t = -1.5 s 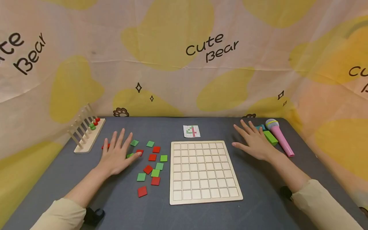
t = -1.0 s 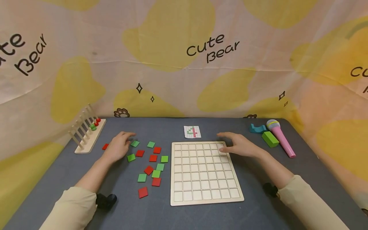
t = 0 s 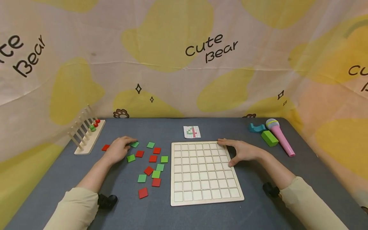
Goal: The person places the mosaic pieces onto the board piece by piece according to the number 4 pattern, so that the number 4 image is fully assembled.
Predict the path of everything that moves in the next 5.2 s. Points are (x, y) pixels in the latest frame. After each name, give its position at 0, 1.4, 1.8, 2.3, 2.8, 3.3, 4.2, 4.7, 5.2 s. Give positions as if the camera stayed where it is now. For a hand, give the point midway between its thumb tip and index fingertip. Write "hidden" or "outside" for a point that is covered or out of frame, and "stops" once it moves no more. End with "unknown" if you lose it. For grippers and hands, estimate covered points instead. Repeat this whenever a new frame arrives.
green square tile: (135, 144) (135, 143) (146, 136) (171, 132) (198, 136) (205, 144) stops
left hand: (131, 143) (133, 143) (145, 136) (170, 132) (195, 135) (204, 142) (204, 144) (204, 144) (188, 130)

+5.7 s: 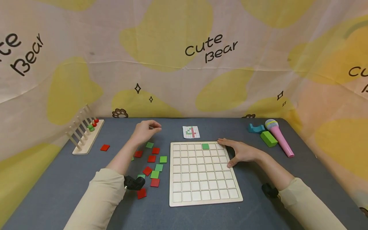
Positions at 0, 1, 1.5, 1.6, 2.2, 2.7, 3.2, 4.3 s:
green square tile: (149, 145) (149, 145) (149, 145) (148, 146) (146, 145) (151, 141) (168, 137) (199, 148)
left hand: (158, 128) (149, 145) (147, 146) (147, 146) (145, 145) (150, 141) (167, 137) (198, 145)

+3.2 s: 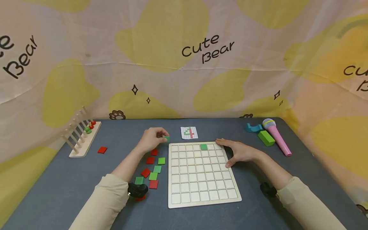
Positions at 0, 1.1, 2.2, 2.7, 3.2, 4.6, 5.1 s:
green square tile: (166, 139) (197, 149) (198, 154) stops
left hand: (165, 139) (196, 146) (197, 152) (196, 152) (192, 145) (130, 144) (126, 158)

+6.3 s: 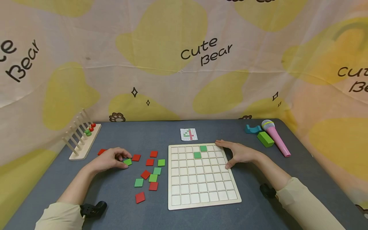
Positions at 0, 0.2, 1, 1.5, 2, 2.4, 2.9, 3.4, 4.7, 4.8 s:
lime green square tile: (128, 162) (127, 162) (132, 158) (147, 155) (167, 150) (181, 150) (191, 149) (191, 160) stops
left hand: (128, 163) (127, 163) (131, 158) (147, 155) (166, 150) (180, 149) (189, 149) (189, 158) (172, 147) (167, 147)

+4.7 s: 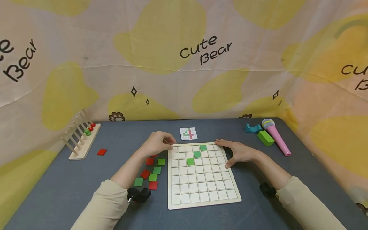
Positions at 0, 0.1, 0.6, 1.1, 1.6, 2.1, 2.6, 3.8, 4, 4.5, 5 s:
lime green square tile: (161, 162) (161, 162) (161, 162) (161, 162) (161, 162) (161, 162) (161, 162) (180, 164) (181, 166) (183, 169) (183, 171)
left hand: (171, 146) (166, 146) (152, 159) (154, 169) (155, 170) (159, 161) (160, 163) (179, 162) (181, 165) (183, 168) (183, 170)

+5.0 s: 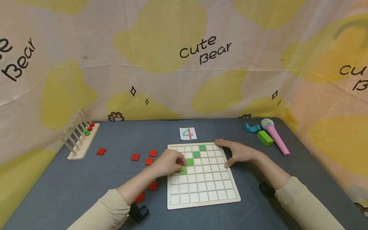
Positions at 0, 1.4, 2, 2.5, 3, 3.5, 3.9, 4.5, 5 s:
green square tile: (156, 170) (156, 170) (156, 170) (156, 170) (156, 170) (155, 167) (159, 162) (174, 166) (181, 175)
left hand: (182, 169) (163, 163) (154, 167) (154, 170) (155, 170) (153, 168) (159, 161) (173, 164) (179, 174)

